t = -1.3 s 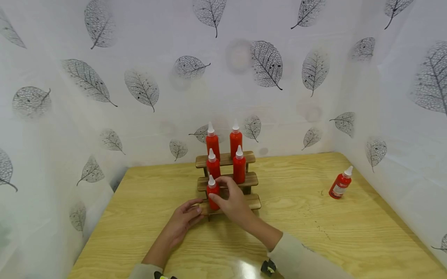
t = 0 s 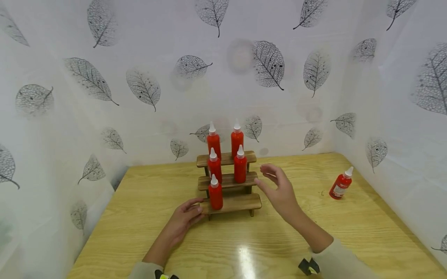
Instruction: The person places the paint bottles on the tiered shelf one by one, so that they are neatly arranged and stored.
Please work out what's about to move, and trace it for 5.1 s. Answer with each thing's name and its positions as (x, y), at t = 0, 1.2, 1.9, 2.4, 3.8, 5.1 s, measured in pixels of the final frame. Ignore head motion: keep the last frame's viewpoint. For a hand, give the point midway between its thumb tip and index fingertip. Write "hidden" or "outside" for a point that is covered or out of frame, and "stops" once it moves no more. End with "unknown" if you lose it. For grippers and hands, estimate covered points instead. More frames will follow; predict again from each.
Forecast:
red paint bottle with white cap: (341, 185) (341, 185) (341, 185) (337, 185) (292, 179) (248, 184)
right hand: (260, 174) (348, 176) (349, 175) (343, 175) (299, 172) (248, 176)

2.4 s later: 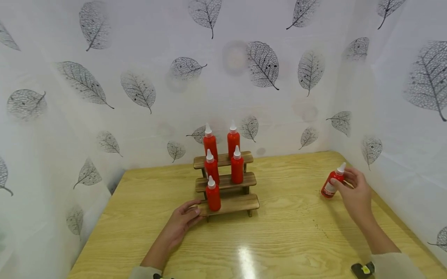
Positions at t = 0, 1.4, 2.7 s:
red paint bottle with white cap: (333, 183) (288, 179) (245, 185)
right hand: (339, 174) (295, 171) (245, 177)

